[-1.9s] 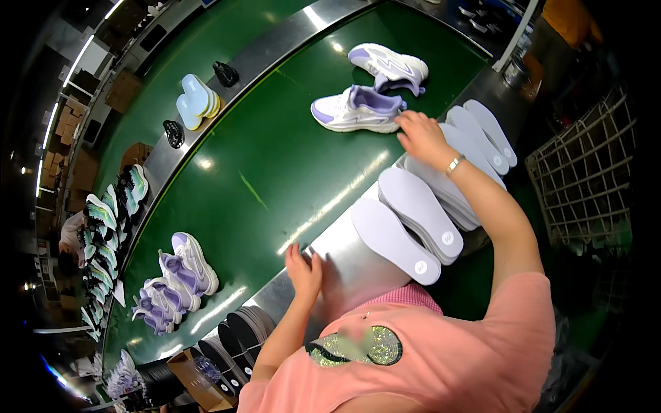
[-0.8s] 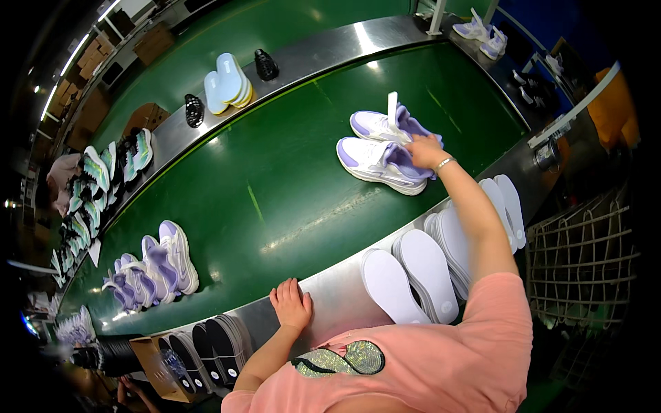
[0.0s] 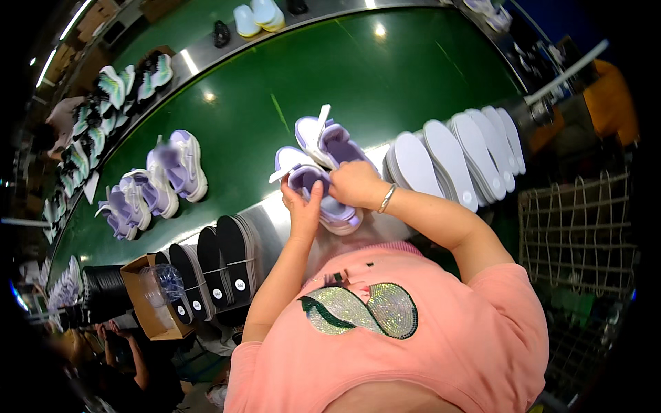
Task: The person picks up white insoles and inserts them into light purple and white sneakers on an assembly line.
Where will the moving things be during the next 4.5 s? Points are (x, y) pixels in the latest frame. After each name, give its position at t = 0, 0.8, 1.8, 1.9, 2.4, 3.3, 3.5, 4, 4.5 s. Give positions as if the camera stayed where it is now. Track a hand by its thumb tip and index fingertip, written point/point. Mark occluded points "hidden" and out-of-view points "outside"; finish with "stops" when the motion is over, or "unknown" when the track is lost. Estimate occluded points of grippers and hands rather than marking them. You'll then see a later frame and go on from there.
purple and white sneaker: (315, 192) (327, 206) (332, 206) (332, 206) (336, 206) (342, 206) stops
purple and white sneaker: (335, 151) (364, 171) stops
white insole: (417, 168) (423, 174) (359, 215) (352, 211) (353, 212) (354, 213) (352, 212) hidden hidden
left hand: (320, 184)/(290, 172) (320, 177)/(322, 179) (333, 191)/(323, 180) (336, 198)/(323, 182) (340, 207)/(331, 186) (340, 206)/(337, 186) (340, 210)/(338, 190) (340, 209)/(340, 185) (341, 209)/(343, 184)
right hand: (337, 188)/(344, 184) (420, 187)/(433, 173) (380, 234)/(387, 223) (374, 227)/(376, 221) (354, 224)/(355, 222) (381, 239)/(371, 228) (372, 234)/(365, 228) (354, 224)/(357, 224) (373, 237)/(370, 231)

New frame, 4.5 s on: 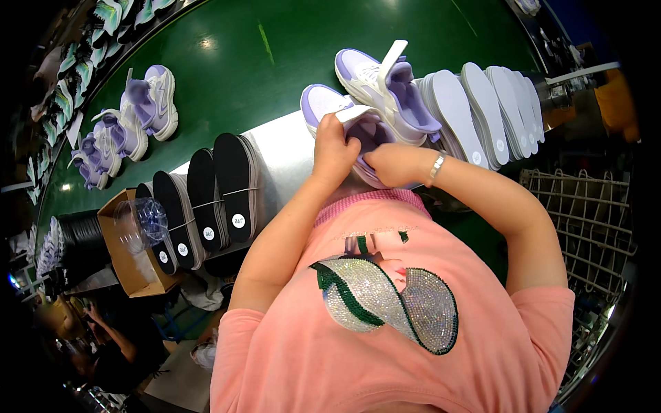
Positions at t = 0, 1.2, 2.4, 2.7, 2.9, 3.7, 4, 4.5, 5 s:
purple and white sneaker: (353, 134) (309, 125) stops
purple and white sneaker: (387, 96) (393, 112) (387, 118) (388, 120) (389, 121) (393, 120) (392, 122) (388, 123) (396, 127)
white insole: (485, 112) (488, 104) (407, 128) (408, 128) (409, 128) (410, 128) (408, 135) (400, 127) (410, 131)
left hand: (351, 139)/(356, 110) (396, 92)/(381, 79) (391, 102)/(380, 100) (393, 102)/(382, 100) (393, 100)/(381, 99) (388, 101)/(377, 98) (379, 114)/(369, 110) (381, 99)/(385, 113) (372, 96)/(382, 105)
right hand: (384, 178)/(380, 172) (483, 112)/(496, 104) (419, 151)/(424, 148) (404, 141)/(408, 141) (406, 144)/(408, 145) (424, 162)/(423, 160) (434, 146)/(427, 135) (404, 146)/(406, 141) (396, 116)/(390, 106)

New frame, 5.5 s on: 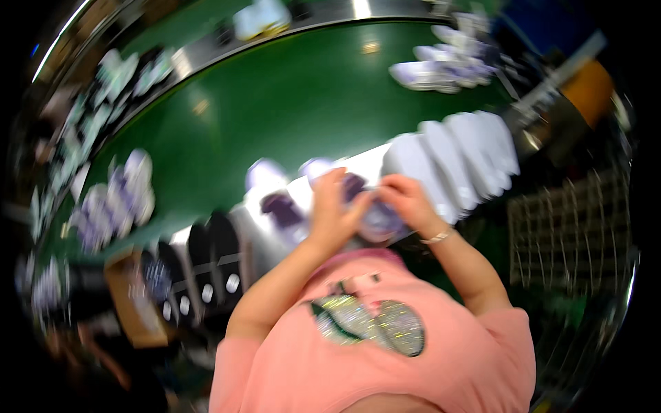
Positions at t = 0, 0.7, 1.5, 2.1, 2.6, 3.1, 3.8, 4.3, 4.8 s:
purple and white sneaker: (277, 201) (277, 201) (219, 153) (178, 156) stops
purple and white sneaker: (353, 198) (352, 196) (265, 159) (213, 134) stops
purple and white sneaker: (426, 76) (426, 76) (426, 76) (426, 76) (416, 76) (421, 68) (262, 179) (294, 216) (309, 214)
purple and white sneaker: (449, 60) (449, 60) (449, 60) (449, 60) (430, 52) (443, 44) (291, 113) (329, 215) (334, 206)
left hand: (361, 194)/(348, 171) (125, 292)/(112, 297) (241, 165)/(216, 138) (321, 226)/(309, 207) (313, 246)/(302, 231) (313, 248)/(301, 233) (328, 195)/(274, 184) (321, 219)/(290, 203) (299, 181)/(298, 176)
right hand: (380, 191)/(379, 193) (386, 214)/(377, 199) (363, 209)/(356, 196) (461, 92)/(462, 83) (451, 74)/(455, 62) (452, 75)/(454, 65) (345, 113)/(344, 100) (357, 237)/(350, 215) (412, 188)/(425, 176)

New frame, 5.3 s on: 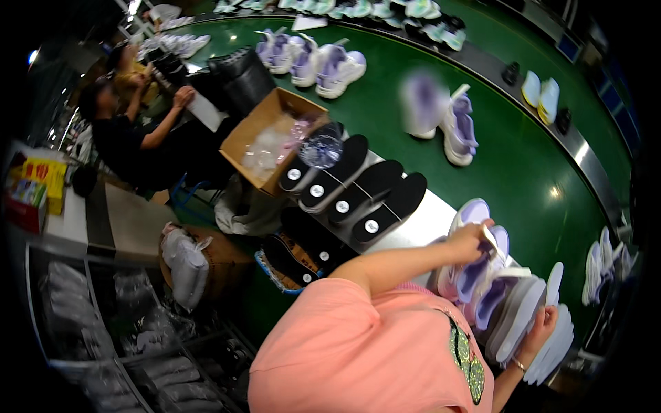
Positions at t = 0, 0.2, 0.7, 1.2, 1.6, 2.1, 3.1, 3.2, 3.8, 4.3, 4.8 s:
purple and white sneaker: (463, 253) (460, 249) (455, 241) (453, 244) (451, 243) (450, 242) (452, 246) (453, 248) (454, 254) (453, 249) (453, 240)
white insole: (552, 299) (474, 284) (469, 265) hidden hidden hidden (454, 264) (453, 265) hidden hidden hidden
left hand: (481, 248)/(490, 223) (476, 240)/(485, 212) (470, 234)/(475, 205) (465, 244)/(474, 208) (460, 246)/(468, 211) (458, 248)/(469, 217) (459, 233)/(464, 236) (465, 221)/(463, 235) (469, 219)/(467, 238) (470, 216)/(467, 233) (490, 254)/(494, 232)
right hand: (539, 311)/(543, 309) (487, 302)/(491, 303) (463, 274)/(474, 268) (464, 264)/(466, 264) (458, 266)/(458, 264) (456, 269)/(458, 269) (443, 291)/(451, 282) (449, 293)/(450, 282) (473, 245)/(473, 229) (473, 240)/(474, 239) (496, 255)/(493, 255)

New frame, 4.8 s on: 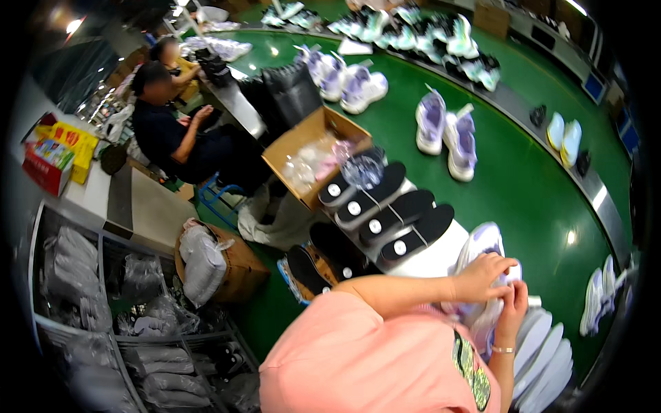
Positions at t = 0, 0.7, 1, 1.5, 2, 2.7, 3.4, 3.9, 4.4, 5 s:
white insole: (541, 356) (541, 356) (541, 356) (542, 356) (550, 364) (513, 330) (509, 317) hidden hidden (508, 320)
left hand: (505, 283)/(512, 262) (361, 160)/(347, 143) (492, 272)/(502, 249) (502, 320)/(518, 296) (516, 307)/(519, 300) (513, 294)/(504, 291) (516, 298)/(509, 297) (516, 298)/(508, 297) (515, 298)/(509, 296) (501, 293)/(496, 292)
right hand: (510, 285)/(508, 285) (519, 326)/(519, 324) (544, 346)/(549, 342) (533, 364)/(545, 361) (541, 367)/(545, 369) (496, 336)/(499, 338) (495, 333)/(496, 332) (487, 335)/(487, 335) (490, 337)/(491, 337) (495, 335)/(496, 332)

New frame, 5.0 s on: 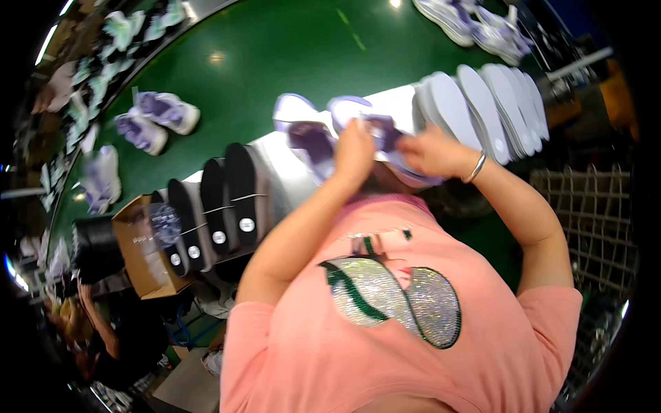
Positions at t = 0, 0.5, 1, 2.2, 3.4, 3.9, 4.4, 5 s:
purple and white sneaker: (308, 139) (308, 139) (308, 139) (308, 139) (308, 139) (308, 139) (294, 132) (214, 67)
purple and white sneaker: (380, 139) (387, 139) (385, 139) (379, 143) (371, 143) (373, 145) (344, 127) (253, 48)
white insole: (396, 153) hidden hidden (395, 154) hidden (394, 158) (355, 145) hidden
left hand: (368, 125)/(365, 129) (385, 124)/(378, 125) (385, 116)/(376, 119) (364, 119)/(358, 126) (365, 120)/(358, 127) (367, 122)/(358, 126) (352, 155)/(316, 146) (264, 90)/(248, 75)
right hand: (412, 158)/(411, 154) (419, 180)/(421, 174) (413, 155)/(409, 156) (413, 149)/(404, 146) (388, 171)/(400, 170) (417, 187)/(416, 185) (356, 191)/(359, 185) (427, 64)/(428, 51)

